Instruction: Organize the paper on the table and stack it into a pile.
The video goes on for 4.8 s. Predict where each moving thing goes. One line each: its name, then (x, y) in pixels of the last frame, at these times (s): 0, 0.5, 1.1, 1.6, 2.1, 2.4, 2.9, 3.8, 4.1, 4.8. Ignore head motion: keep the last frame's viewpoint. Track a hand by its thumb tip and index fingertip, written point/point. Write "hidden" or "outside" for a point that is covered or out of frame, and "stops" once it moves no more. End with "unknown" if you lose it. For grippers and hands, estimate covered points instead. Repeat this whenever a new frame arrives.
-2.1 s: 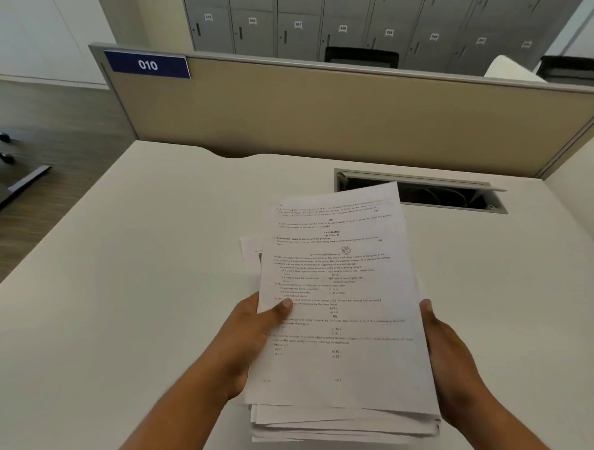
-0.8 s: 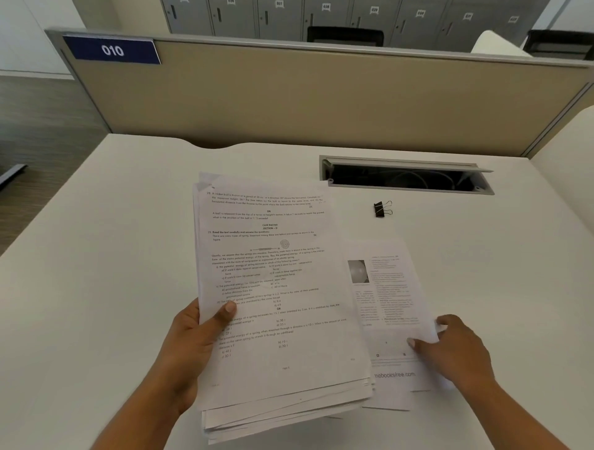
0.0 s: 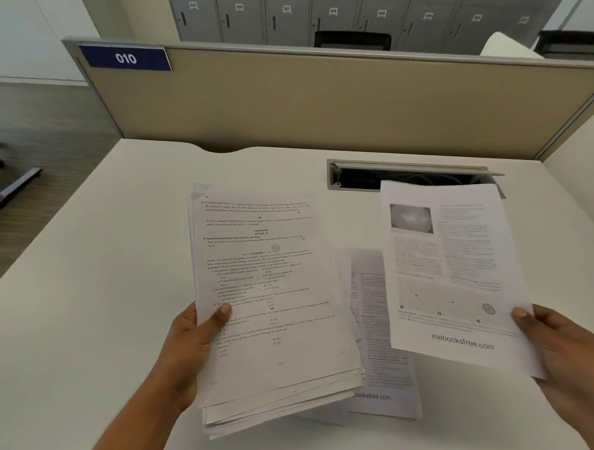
stack of printed papers: (273, 306) (314, 307) (322, 311) (322, 308) (283, 310) (280, 314) (276, 315) (281, 310) (315, 313) (355, 305)
sheet with one round photo: (453, 276) (323, 300) (318, 308) (314, 304) (278, 299) (275, 305) (272, 306) (276, 301) hidden hidden
sheet with two text columns: (376, 334) hidden hidden hidden (377, 329) (375, 329) (384, 320) (410, 261) (320, 298) (355, 295)
left hand: (229, 304)/(235, 296) (267, 315)/(275, 307) (276, 316)/(287, 306) (268, 301)/(277, 293) (231, 302)/(243, 293) (229, 307)/(239, 297) (225, 307)/(235, 298) (233, 303)/(243, 292) (262, 307)/(274, 304) (256, 298)/(283, 309)
right hand: (506, 311)/(501, 309) (382, 337)/(380, 334) (381, 315)/(373, 308) (384, 318)/(368, 318) (383, 356)/(421, 343) (381, 358)/(411, 336) (422, 331)/(418, 334) (466, 304)/(452, 293) (375, 308)/(384, 316) (398, 321)/(390, 313)

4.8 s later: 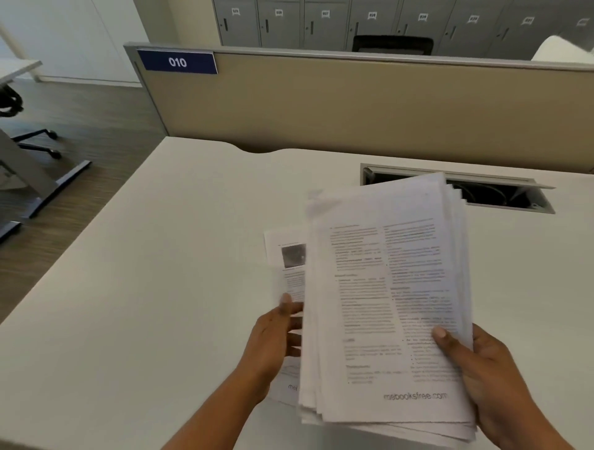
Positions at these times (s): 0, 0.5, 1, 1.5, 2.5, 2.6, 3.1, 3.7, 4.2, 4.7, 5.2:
stack of printed papers: (388, 311) (439, 303) (457, 298) (451, 303) (459, 304) (460, 304) (462, 309) (449, 311) (374, 303) (359, 307) (288, 312)
sheet with two text columns: (388, 302) (438, 294) (455, 289) (449, 294) (459, 296) (460, 296) (461, 302) (448, 304) hidden hidden hidden
sheet with two photos: (290, 269) (318, 286) (321, 289) (312, 286) (307, 336) (310, 340) (304, 326) (280, 278) (364, 293) (355, 298) (288, 301)
sheet with chemistry diagrams: hidden (380, 404) (380, 404) (380, 404) (380, 404) (380, 404) (380, 404) (380, 404) (390, 371) (397, 351) (401, 338)
left hand: (291, 294)/(315, 308) (311, 299)/(266, 289) (300, 297)/(278, 292) (302, 297)/(262, 281) (275, 326)/(249, 312) (285, 330)/(247, 310) (270, 312)/(267, 319) (247, 279)/(242, 277) (317, 279)/(302, 273) (310, 295)/(314, 287) (251, 304)/(257, 293)
right hand: (433, 332)/(425, 323) (480, 332)/(469, 316) (494, 328)/(484, 308) (493, 330)/(482, 313) (504, 329)/(506, 316) (504, 328)/(501, 315) (512, 340)/(500, 324) (486, 338)/(484, 338) (422, 328)/(413, 325) (427, 324)/(401, 319) (391, 357)/(442, 341)

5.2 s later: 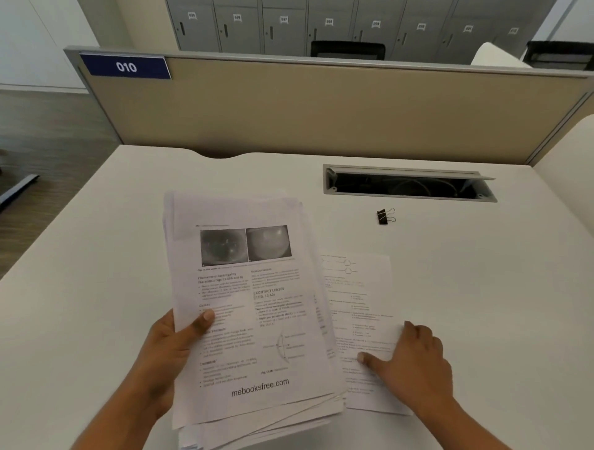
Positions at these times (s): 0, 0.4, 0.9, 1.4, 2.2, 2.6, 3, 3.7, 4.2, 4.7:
stack of printed papers: (252, 317) (238, 323) (238, 325) (248, 326) (304, 314) (288, 312) (248, 317) (236, 320) (236, 316) (284, 314)
sheet with two photos: (252, 306) (236, 312) (236, 313) (248, 314) hidden hidden hidden hidden hidden hidden
sheet with chemistry diagrams: (362, 329) (368, 324) (385, 315) (377, 276) (304, 300) (290, 300) (250, 303) (239, 308) (238, 307) (236, 352)
sheet with graph and text: hidden hidden hidden (375, 381) (375, 381) (375, 381) (364, 325) (394, 311) (412, 276) (360, 254)
left hand: (213, 313)/(220, 301) (197, 321)/(204, 310) (196, 323)/(203, 312) (213, 319)/(216, 308) (233, 289)/(264, 292) (232, 300)/(243, 294) (193, 307)/(203, 297) (189, 311)/(197, 302) (190, 309)/(197, 302) (237, 301)/(246, 296)
right hand: (358, 349)/(404, 329) (398, 342)/(437, 334) (427, 327)/(427, 326) (424, 307)/(410, 297) (348, 332)/(349, 316) (363, 320)/(353, 320) (386, 348)/(421, 344) (417, 332)/(419, 328) (442, 323)/(428, 316) (380, 314)/(366, 305)

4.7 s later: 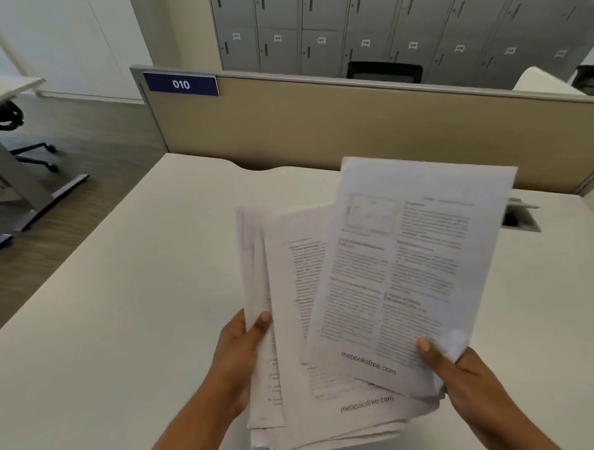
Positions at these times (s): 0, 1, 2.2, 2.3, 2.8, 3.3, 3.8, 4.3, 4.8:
stack of printed papers: (316, 329) (361, 234) (357, 257) (359, 258) (366, 252) (366, 266) (371, 270) (369, 277) (365, 268)
sheet with graph and text: (397, 276) (356, 247) (356, 259) (358, 259) (365, 253) (365, 267) (369, 271) (367, 278) (363, 271)
left hand: (271, 311)/(279, 306) (329, 258)/(319, 237) (326, 236)/(335, 240) (335, 226)/(335, 230) (323, 209)/(326, 237) (337, 239)/(335, 221) (340, 270)/(339, 255) (337, 283)/(340, 263) (330, 280)/(336, 261)
right hand: (417, 341)/(402, 329) (388, 271)/(393, 256) (382, 263)/(384, 251) (390, 258)/(389, 246) (455, 200)/(403, 214) (442, 244)/(399, 229) (386, 285)/(389, 256) (378, 296)/(387, 270) (390, 286)/(388, 264)

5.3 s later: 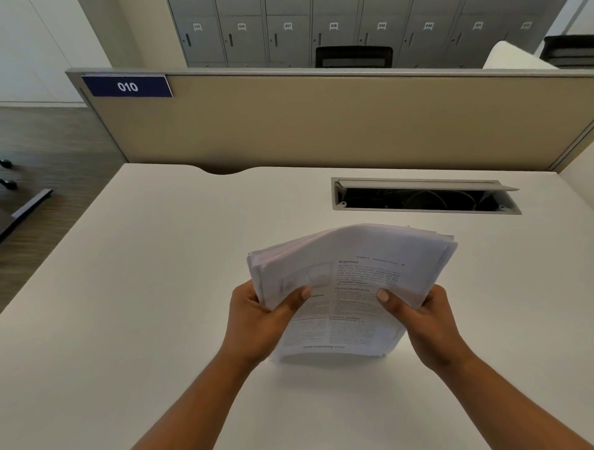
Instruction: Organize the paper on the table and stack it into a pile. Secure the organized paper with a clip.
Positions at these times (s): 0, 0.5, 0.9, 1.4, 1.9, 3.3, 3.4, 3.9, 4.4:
stack of printed papers: (343, 292) (338, 313) (325, 326) (321, 322) (319, 322) (316, 319) stops
sheet with graph and text: (342, 294) (338, 313) (325, 326) (321, 322) (319, 322) (316, 319) stops
black binder clip: (397, 229) (397, 229) (397, 229) (391, 229) (363, 236) (323, 278) (325, 289) (311, 294) (317, 290)
left hand: (306, 293)/(307, 279) (309, 284)/(310, 277) (294, 284)/(296, 291) (294, 282)/(305, 279) (295, 281)/(291, 290) (297, 279)/(299, 277) stops
right hand: (375, 295)/(374, 273) (371, 303)/(367, 294) (376, 284)/(385, 278) (395, 223)/(400, 226) (375, 246)/(371, 234) (336, 292)/(329, 275) (333, 295)/(329, 277) (325, 295)/(323, 295) (320, 304)/(329, 295)

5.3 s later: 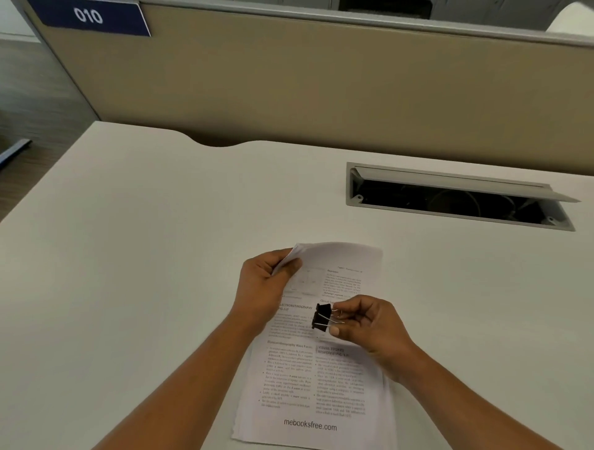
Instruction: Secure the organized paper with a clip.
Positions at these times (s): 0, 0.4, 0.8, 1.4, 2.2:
stack of printed papers: (317, 345) (313, 350) (313, 352) (310, 352) (325, 327)
sheet with graph and text: (317, 345) (313, 350) (313, 352) (310, 352) (325, 327)
black binder clip: (322, 317) (342, 262) (333, 245) (325, 251) (297, 222)
left hand: (296, 260)/(307, 253) (292, 263)/(306, 251) (293, 262)/(309, 249) (295, 261)/(308, 250) (275, 271)/(288, 271)
right hand: (330, 338)/(333, 313) (350, 272)/(351, 255) (343, 249)/(340, 235) (333, 270)/(323, 231) (376, 335)/(368, 325)

